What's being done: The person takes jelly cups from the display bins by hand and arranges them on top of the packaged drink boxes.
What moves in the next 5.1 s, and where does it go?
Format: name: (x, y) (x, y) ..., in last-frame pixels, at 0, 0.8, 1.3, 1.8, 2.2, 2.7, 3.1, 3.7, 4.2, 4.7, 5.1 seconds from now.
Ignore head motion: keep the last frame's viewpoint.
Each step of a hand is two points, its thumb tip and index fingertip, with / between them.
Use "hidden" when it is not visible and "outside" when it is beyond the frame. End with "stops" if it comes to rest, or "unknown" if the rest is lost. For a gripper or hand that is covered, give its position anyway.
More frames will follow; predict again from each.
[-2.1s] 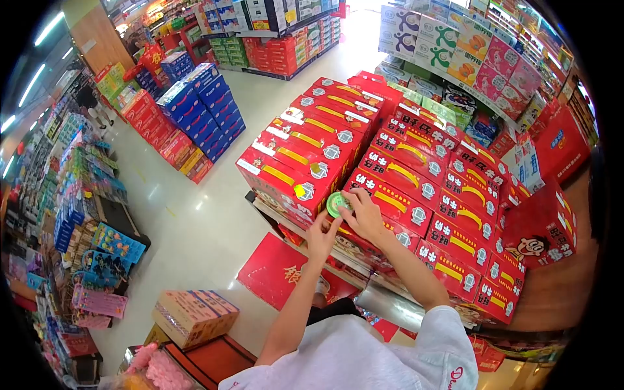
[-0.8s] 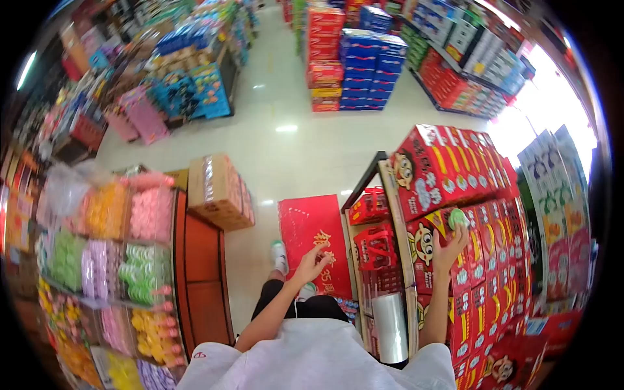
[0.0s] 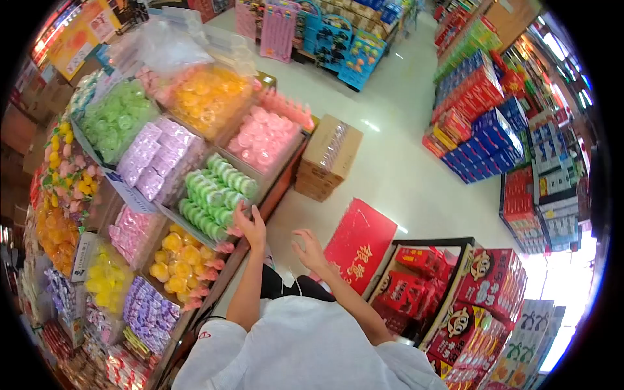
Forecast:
green-lidded jelly cup: hidden (218, 205) (215, 199) (286, 218) (368, 262) (423, 296) (432, 302) (416, 291) (408, 291) (414, 270) (425, 287)
left hand: (255, 206)/(242, 201) (222, 202)/(214, 203) (213, 200)/(208, 197) (281, 205)/(286, 203) (354, 249)/(352, 249) (411, 289)/(403, 287) (420, 294)/(413, 292) (401, 284)/(397, 283) (397, 281)/(395, 278) (405, 263)/(402, 261) (414, 281)/(411, 280)
right hand: (294, 243)/(295, 232) (227, 213)/(224, 192) (224, 211)/(222, 190) (290, 219)/(289, 211) (372, 259)/(366, 254) (416, 292)/(412, 290) (425, 297)/(421, 294) (411, 289)/(411, 283) (401, 289)/(404, 281) (405, 271)/(407, 264) (416, 289)/(418, 284)

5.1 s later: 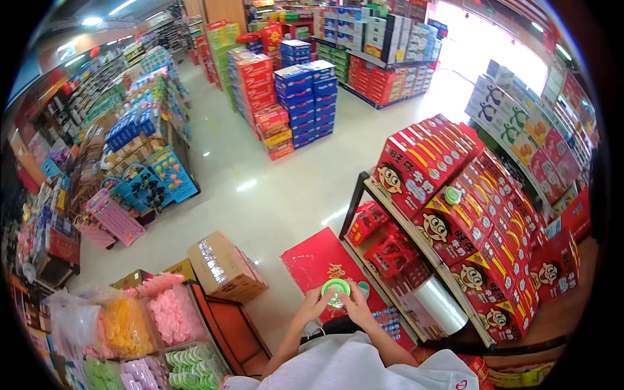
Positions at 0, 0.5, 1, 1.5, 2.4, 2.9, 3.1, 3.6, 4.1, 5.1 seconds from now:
green-lidded jelly cup: (335, 292) (374, 276) (410, 253) (458, 207) (454, 188) stops
left hand: (332, 291)/(334, 288) (373, 276)/(371, 271) (400, 252)/(398, 245) (447, 210)/(446, 200) (446, 203)/(440, 184) (448, 204)/(442, 182) (450, 208)/(437, 184) (388, 225)/(370, 211) (325, 264)/(324, 253) (255, 316)/(254, 310)
right hand: (340, 294)/(339, 286) (376, 276)/(373, 272) (407, 253)/(406, 249) (450, 216)/(459, 206) (452, 196)/(460, 188) (452, 199)/(461, 190) (449, 202)/(463, 191) (399, 238)/(398, 235) (332, 274)/(328, 269) (264, 302)/(271, 290)

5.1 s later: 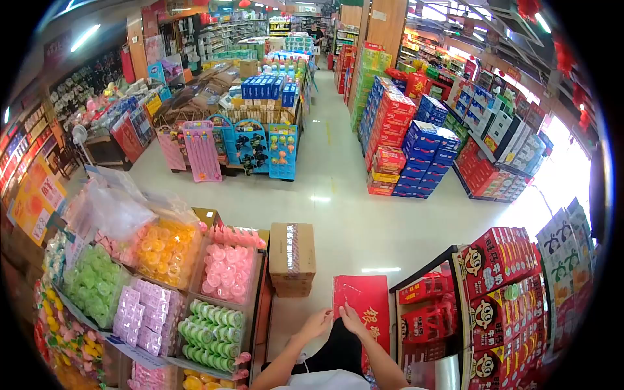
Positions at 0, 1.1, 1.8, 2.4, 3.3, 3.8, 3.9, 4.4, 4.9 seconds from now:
green-lidded jelly cup: hidden hidden (205, 338) (250, 304) (327, 304) (365, 305) (375, 307) (433, 313) (482, 320)
left hand: (332, 315)/(331, 310) (248, 316)/(241, 308) (202, 342)/(205, 344) (238, 297)/(239, 296) (324, 304)/(322, 309) (359, 302)/(356, 309) (370, 305)/(365, 311) (427, 312)/(423, 313) (475, 323)/(471, 321)
right hand: (340, 308)/(347, 301) (266, 304)/(263, 298) (210, 336)/(204, 327) (247, 301)/(245, 299) (330, 303)/(325, 300) (368, 300)/(360, 300) (379, 303)/(371, 302) (434, 312)/(429, 310) (483, 322)/(476, 322)

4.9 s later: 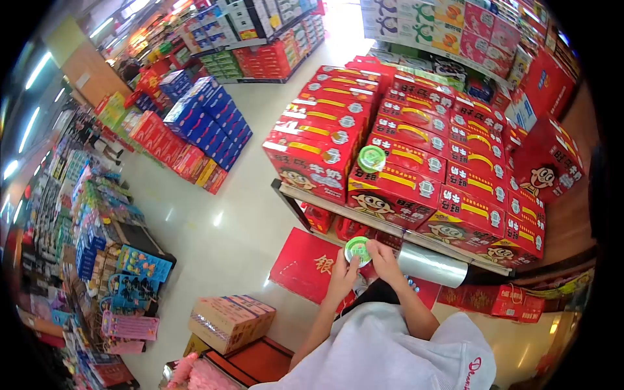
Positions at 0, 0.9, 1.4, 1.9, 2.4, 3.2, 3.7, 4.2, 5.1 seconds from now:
green-lidded jelly cup: (358, 252) (402, 168) (421, 176) (432, 187) stops
left hand: (356, 255)/(354, 252) (402, 181)/(388, 168) (420, 193)/(411, 181) (428, 203)/(417, 185) (340, 233)/(337, 226) (260, 346)/(260, 340) outside outside outside
right hand: (367, 244)/(361, 246) (406, 170)/(410, 161) (428, 177)/(428, 167) (439, 185)/(442, 177) (357, 233)/(353, 230) (271, 339)/(268, 340) outside outside outside

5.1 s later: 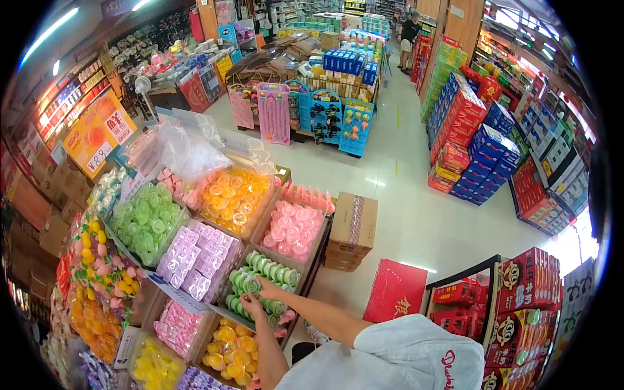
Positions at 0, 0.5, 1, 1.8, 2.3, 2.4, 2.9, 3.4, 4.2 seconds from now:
green-lidded jelly cup: (251, 287) (278, 286) (343, 297) (403, 306) (415, 311) (415, 312) (435, 330) (470, 335) (528, 358)
left hand: (247, 290)/(249, 293) (263, 284)/(268, 289) (343, 287)/(336, 295) (404, 310)/(406, 301) (414, 325)/(420, 307) (415, 325)/(422, 308) (432, 341)/(439, 326) (463, 345)/(471, 330) (520, 364)/(532, 355)
right hand: (258, 292)/(252, 274) (281, 287)/(282, 286) (348, 294)/(342, 296) (415, 302)/(409, 313) (425, 303)/(420, 314) (424, 305)/(421, 315) (443, 324)/(439, 336) (479, 333)/(473, 342) (526, 363)/(529, 361)

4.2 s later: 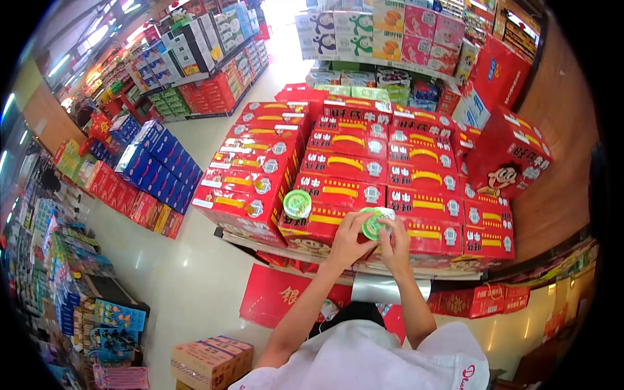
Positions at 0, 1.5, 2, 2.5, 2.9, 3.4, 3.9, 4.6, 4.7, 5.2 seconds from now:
green-lidded jelly cup: (372, 224) (360, 217) stops
left hand: (376, 240)/(370, 213) (352, 272)/(331, 245) (274, 318)/(256, 310) (249, 348)/(240, 342) (249, 360)/(246, 352) (248, 376)/(245, 370) outside/(249, 388) outside/(241, 386) outside/(245, 387) outside
right hand: (379, 231)/(380, 221) (370, 246)/(389, 221) (270, 315)/(265, 313) (255, 358)/(246, 347) (252, 368)/(247, 360) (250, 386)/(245, 375) outside outside outside outside

